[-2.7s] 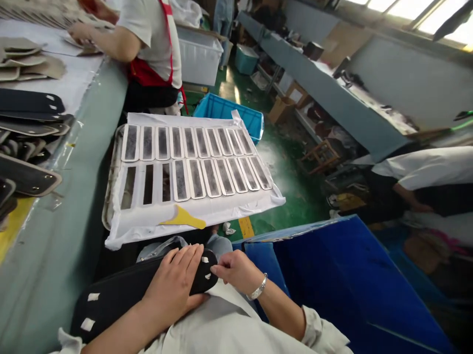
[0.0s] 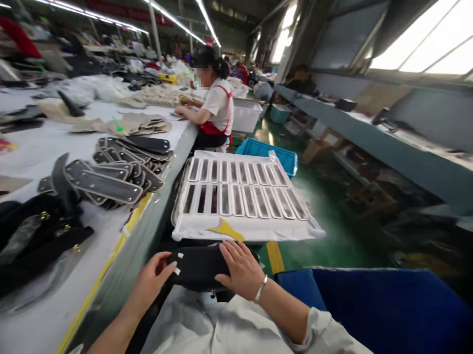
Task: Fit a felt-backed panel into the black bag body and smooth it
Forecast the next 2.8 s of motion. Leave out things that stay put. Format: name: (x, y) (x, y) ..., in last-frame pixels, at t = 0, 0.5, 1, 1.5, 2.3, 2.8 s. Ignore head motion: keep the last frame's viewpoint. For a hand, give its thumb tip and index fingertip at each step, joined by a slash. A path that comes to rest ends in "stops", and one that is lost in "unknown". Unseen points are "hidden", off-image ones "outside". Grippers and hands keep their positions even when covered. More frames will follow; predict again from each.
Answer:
black bag body with oval base and white-wrapped studs: (207, 267) (212, 262) (213, 263) (212, 266) (214, 267) (217, 264)
left hand: (175, 260)/(170, 256) (172, 258)/(175, 249) (171, 263)/(176, 248) (175, 270)/(175, 251) (213, 251)/(211, 241) (250, 275)/(245, 247)
right hand: (218, 275)/(221, 245) (186, 284)/(181, 255) (185, 294)/(178, 258) (198, 308)/(190, 271) (253, 222)/(239, 229) (259, 252)/(249, 248)

